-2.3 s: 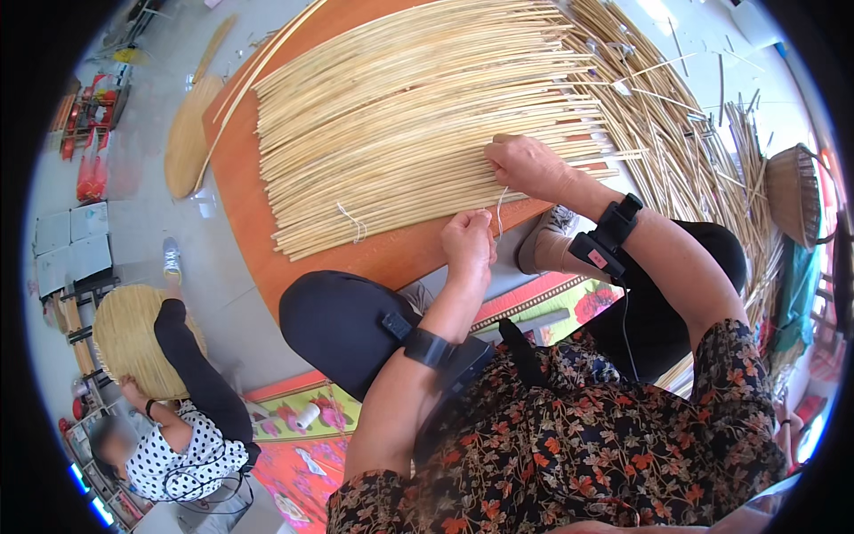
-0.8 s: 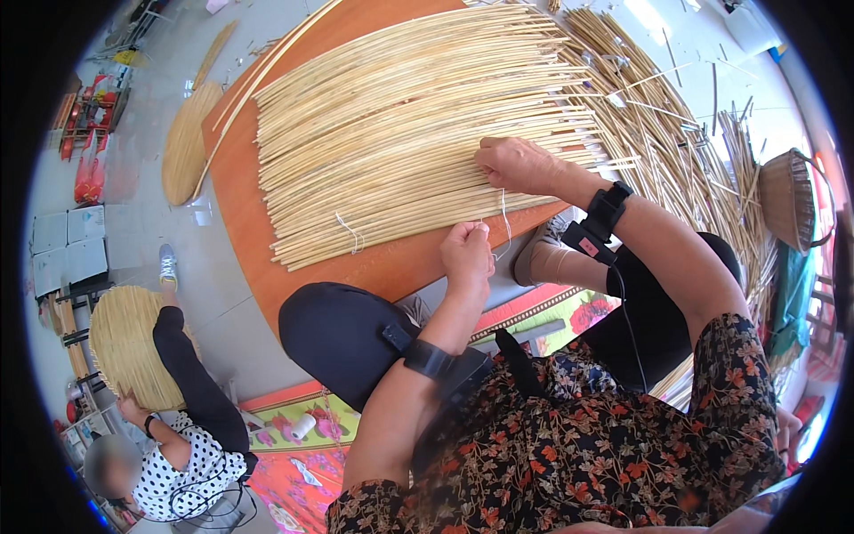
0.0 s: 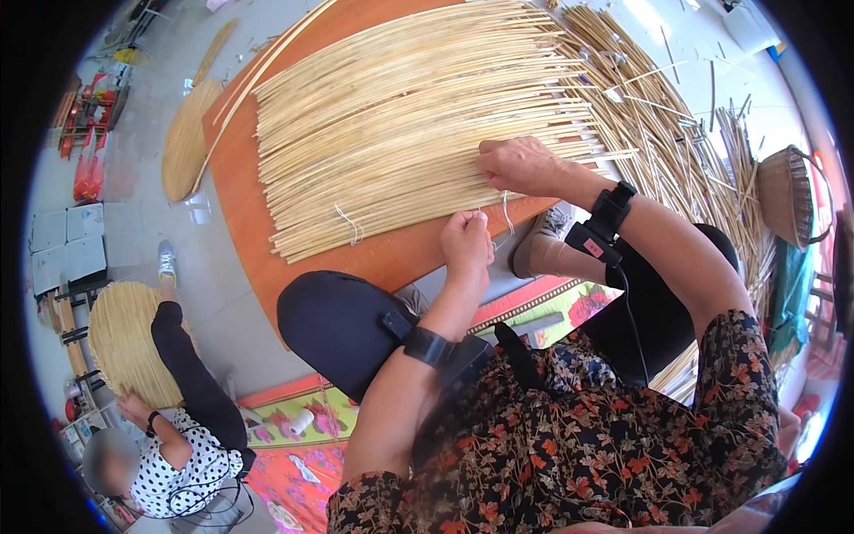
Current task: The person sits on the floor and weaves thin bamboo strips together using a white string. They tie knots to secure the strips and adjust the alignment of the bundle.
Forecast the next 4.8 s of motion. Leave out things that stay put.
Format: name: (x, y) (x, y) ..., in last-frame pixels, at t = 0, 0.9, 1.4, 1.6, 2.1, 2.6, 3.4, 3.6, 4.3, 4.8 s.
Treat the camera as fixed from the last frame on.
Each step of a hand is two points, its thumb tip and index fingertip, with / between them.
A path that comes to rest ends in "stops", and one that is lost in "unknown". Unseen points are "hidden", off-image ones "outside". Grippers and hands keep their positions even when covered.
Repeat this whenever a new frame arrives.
white string: (510, 223) (519, 228) (506, 238) (504, 231) (504, 225) (510, 206) (514, 191) (528, 203) (490, 230) (486, 229)
left hand: (484, 212)/(484, 217) (484, 211)/(483, 217) (484, 211)/(484, 218) (483, 209)/(482, 215) (480, 209)/(479, 213) (471, 209)/(473, 215) (470, 209)/(472, 215) (469, 209)/(471, 215) (464, 206)/(459, 207) (462, 204)/(456, 205)
right hand: (496, 177)/(497, 173) (497, 186)/(498, 181) (495, 195)/(497, 192) (495, 192)/(496, 189) (525, 205)/(524, 211) (518, 222)/(517, 228) (527, 210)/(525, 214) (541, 207)/(538, 212) (496, 195)/(494, 192) (484, 192)/(482, 187)

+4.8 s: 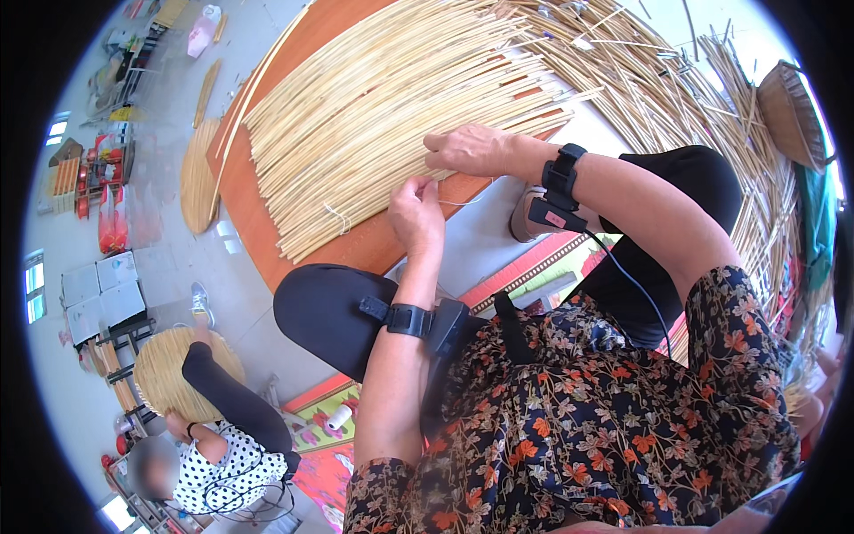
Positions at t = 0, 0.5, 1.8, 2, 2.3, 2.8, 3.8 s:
white string: (459, 203) (463, 205) (455, 193) (459, 187) (457, 188) (454, 192) (478, 181)
right hand: (447, 167)/(444, 163) (451, 180)/(439, 187) (472, 179)/(475, 175) (476, 175)/(484, 176) (466, 163)/(470, 165) (448, 153)/(452, 153) (537, 183)/(536, 180)

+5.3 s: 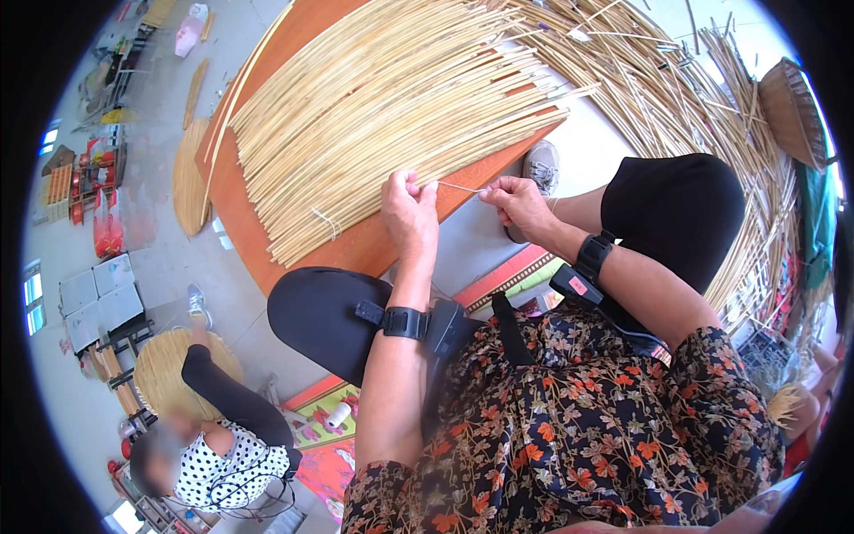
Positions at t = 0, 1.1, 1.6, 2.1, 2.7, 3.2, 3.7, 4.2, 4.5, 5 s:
white string: (459, 187) (469, 176) (460, 185) (456, 229) (462, 212) (465, 205) (457, 202) (450, 214) (454, 200) (458, 201)
left hand: (433, 187)/(414, 179) (431, 188)/(411, 181) (427, 187)/(430, 195) (436, 191)/(436, 196) (433, 183)/(434, 191) (432, 183)/(434, 186) (432, 179)/(433, 189) (434, 181)/(431, 184) (422, 175)/(416, 176) (423, 176)/(416, 175)
right hand: (479, 195)/(484, 199) (513, 168)/(517, 174) (490, 205)/(488, 213) (480, 253)/(486, 251) (492, 200)/(490, 199) (488, 196)/(492, 193) (483, 193)/(485, 190) (465, 169)/(460, 163) (441, 161)/(440, 159) (442, 176)/(422, 180)

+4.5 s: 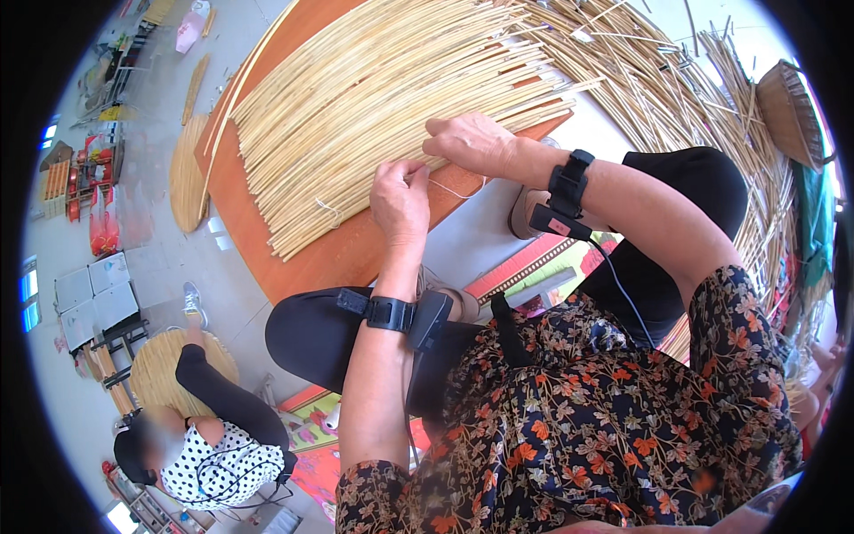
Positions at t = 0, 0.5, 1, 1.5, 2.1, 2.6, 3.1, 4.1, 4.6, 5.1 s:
white string: (458, 194) (461, 195) (452, 195) (471, 174) (481, 174) (452, 175) (455, 173) (455, 186) (456, 190) (476, 172)
left hand: (426, 168)/(419, 169) (426, 169)/(419, 168) (428, 168)/(423, 167) (425, 170)/(420, 172) (423, 170)/(419, 172) (440, 183)/(417, 165) (437, 179)/(414, 164) (431, 181)/(409, 169) stops
right hand: (445, 154)/(443, 152) (446, 169)/(426, 173) (458, 189)/(454, 182) (508, 175)/(512, 168) (555, 172)/(558, 163) (469, 182)/(478, 170) (480, 178)/(485, 172) (470, 199)/(480, 201) (476, 198)/(481, 207) (516, 166)/(524, 175)

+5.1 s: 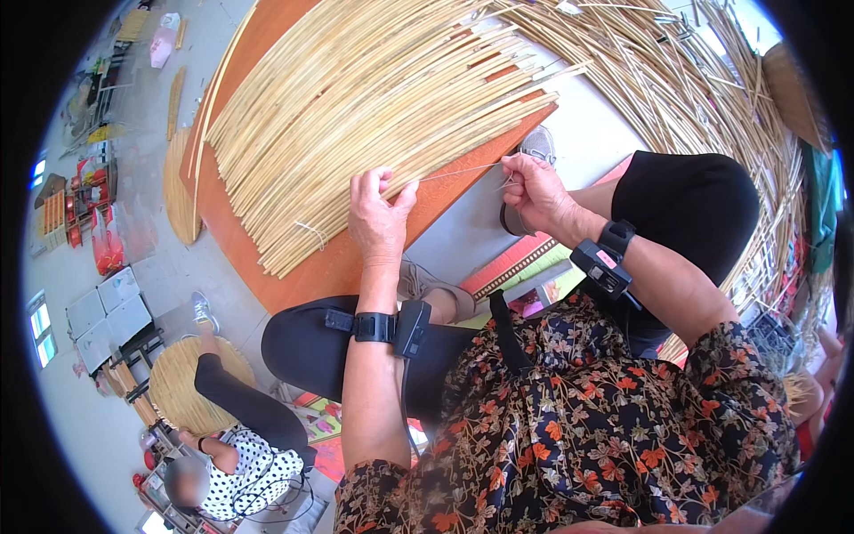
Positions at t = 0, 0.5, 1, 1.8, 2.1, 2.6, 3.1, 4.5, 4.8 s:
white string: (460, 171) (469, 160) (467, 160) (441, 221) (438, 221) (440, 239) (461, 232) (433, 209) (408, 205)
left hand: (413, 186)/(389, 176) (412, 187)/(389, 177) (416, 194)/(391, 178) (414, 184)/(389, 174) (410, 182)/(388, 174) (422, 202)/(424, 207) (442, 212)/(446, 219) (443, 235)/(444, 235) (400, 230)/(405, 233)
right hand: (504, 160)/(513, 170) (529, 138)/(536, 147) (529, 134)/(533, 145) (474, 266)/(484, 274) (465, 274)/(477, 274) (479, 281)/(482, 273) (504, 238)/(504, 234) (514, 224)/(512, 206) (708, 152)/(701, 148)

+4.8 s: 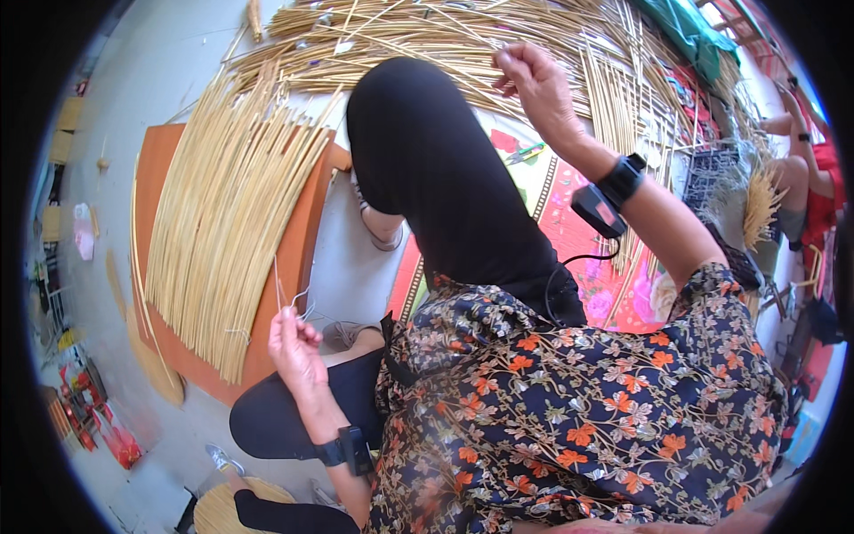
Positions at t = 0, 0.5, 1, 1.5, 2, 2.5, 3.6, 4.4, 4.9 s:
mat of thin bamboo strips: (227, 220) (227, 220) (227, 220) (227, 220) (227, 220) (227, 220) (227, 220) (211, 218) (182, 216)
white string: (280, 287) (276, 292) (288, 280) (302, 274) (311, 280) (336, 304) (254, 376) hidden hidden
small thread snips: (524, 154) (525, 144) (555, 63) (295, 228) (317, 249) (307, 249) hidden hidden hidden
left hand: (284, 310)/(291, 311) (291, 324)/(298, 322) (311, 313)/(319, 317) (328, 308)/(336, 309) (335, 308)/(343, 310) (332, 315)/(340, 317) (264, 383)/(261, 384) (295, 276)/(260, 229) (265, 236)/(231, 205)
right hand: (497, 59)/(493, 61) (538, 148)/(526, 136) (559, 55)/(553, 61) (297, 211)/(335, 232) (308, 243)/(339, 257) (303, 246)/(335, 255) (476, 98)/(485, 100) (391, 49)/(382, 40) (249, 131)/(241, 129)

